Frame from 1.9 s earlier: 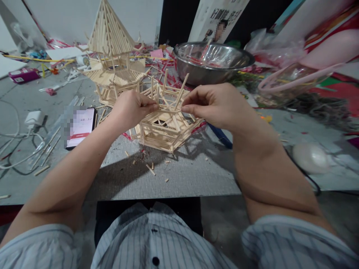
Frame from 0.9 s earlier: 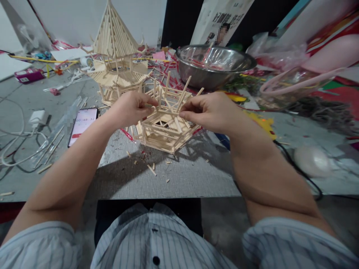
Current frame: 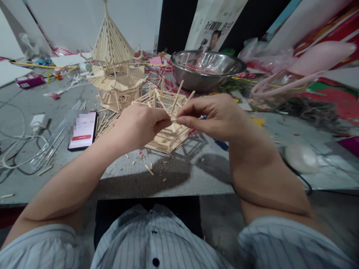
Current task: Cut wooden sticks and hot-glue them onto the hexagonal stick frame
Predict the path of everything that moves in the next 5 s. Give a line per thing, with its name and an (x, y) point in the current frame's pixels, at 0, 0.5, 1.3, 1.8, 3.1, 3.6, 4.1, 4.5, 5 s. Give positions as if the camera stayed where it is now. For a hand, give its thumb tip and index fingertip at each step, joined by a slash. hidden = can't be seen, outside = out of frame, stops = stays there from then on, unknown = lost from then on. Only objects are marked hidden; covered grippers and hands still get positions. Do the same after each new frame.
short thin wooden stick: (173, 120) (172, 125) (163, 128) (164, 137) (161, 126) (158, 131) (158, 131) (155, 130) (156, 126)
blue cutting pliers: (222, 144) (222, 144) (230, 98) (294, 70) (184, 126) (175, 131) (175, 131) (172, 130) (170, 125)
left hand: (167, 123)/(165, 128) (164, 126)/(161, 134) (162, 131)/(161, 136) (168, 146)/(171, 142) (160, 130)/(159, 136) (158, 133)/(159, 139) (158, 133)/(163, 137) (158, 132)/(159, 137) (159, 124)/(160, 129)
right hand: (175, 120)/(174, 123) (180, 129)/(178, 131) (217, 106)/(230, 116) (239, 108)/(232, 115) (187, 138)/(180, 119) (181, 140)/(174, 122) (180, 142)/(172, 124) (177, 142)/(171, 125) (175, 137)/(171, 122)

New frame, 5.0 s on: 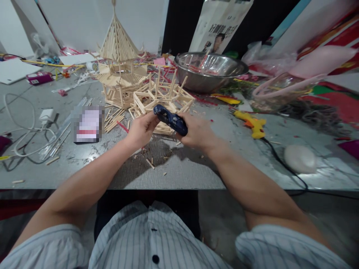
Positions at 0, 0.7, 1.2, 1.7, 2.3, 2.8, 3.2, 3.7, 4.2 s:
short thin wooden stick: (158, 121) (155, 122) (154, 122) (154, 122) (154, 122) (155, 122) (154, 122) (158, 122) (155, 99)
blue cutting pliers: (171, 120) (167, 123) (166, 124) (166, 124) (166, 124) (167, 125) (166, 124) (195, 102) (214, 103)
left hand: (161, 118)/(161, 124) (157, 122)/(157, 125) (155, 122)/(155, 127) (156, 122)/(156, 125) (155, 122)/(156, 124) (156, 123)/(157, 128) (155, 122)/(156, 126) (158, 123)/(158, 127) (155, 98)/(154, 101)
right hand: (176, 134)/(172, 119) (173, 136)/(170, 124) (171, 138)/(169, 124) (171, 137)/(169, 125) (171, 137)/(170, 126) (170, 138)/(168, 124) (171, 138)/(170, 127) (184, 118)/(185, 116) (201, 113)/(221, 110)

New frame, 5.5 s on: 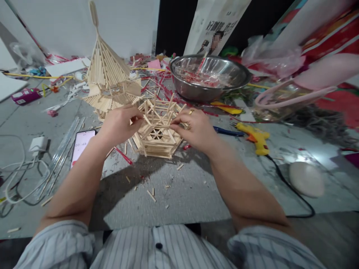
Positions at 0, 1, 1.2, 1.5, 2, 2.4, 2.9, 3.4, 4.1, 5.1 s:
left hand: (141, 121)/(143, 123) (151, 126)/(148, 124) (152, 126)/(148, 125) (152, 126)/(148, 125) (151, 126)/(150, 125) (150, 127)/(151, 126) (151, 125)/(149, 126) (145, 128)/(146, 129) (151, 127)/(148, 129) (152, 127)/(147, 129)

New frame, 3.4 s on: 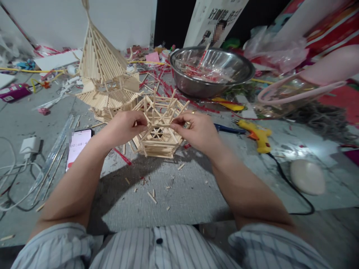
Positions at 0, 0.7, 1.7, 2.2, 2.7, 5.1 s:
short thin wooden stick: (159, 126) (162, 126) (162, 126) (162, 126) (162, 126) (138, 111)
left hand: (144, 127)/(146, 128) (151, 126)/(147, 128) (152, 127)/(146, 128) (153, 125)/(146, 128) (153, 125)/(147, 128) (131, 114)/(132, 114)

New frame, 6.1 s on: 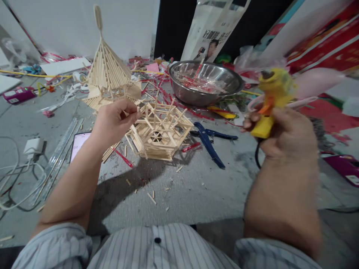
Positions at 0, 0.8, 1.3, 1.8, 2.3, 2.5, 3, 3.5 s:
short thin wooden stick: (139, 111) (143, 115) stops
yellow hot glue gun: (274, 93) (191, 134) (188, 134) (189, 134) (190, 134) (197, 131) (211, 132) (207, 133)
left hand: (138, 115)/(134, 117) (141, 118)/(141, 120) stops
right hand: (260, 111)/(257, 112) (182, 148)/(182, 141) (177, 146)/(179, 143) (177, 146)/(184, 144) (179, 147)/(184, 144) (182, 144)/(187, 140) (198, 146)/(204, 146) (196, 147)/(194, 140)

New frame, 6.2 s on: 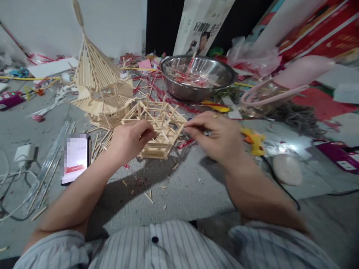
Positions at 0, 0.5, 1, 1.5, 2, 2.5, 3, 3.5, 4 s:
left hand: (153, 132)/(150, 134) (154, 134)/(149, 130) (144, 136)/(141, 129) (148, 131)/(144, 126) (149, 129)/(143, 126) (149, 129)/(144, 126) (146, 133)/(142, 127) (148, 131)/(143, 128) (149, 129)/(143, 129)
right hand: (192, 128)/(189, 124) (167, 129)/(167, 134) (166, 130)/(165, 132) stops

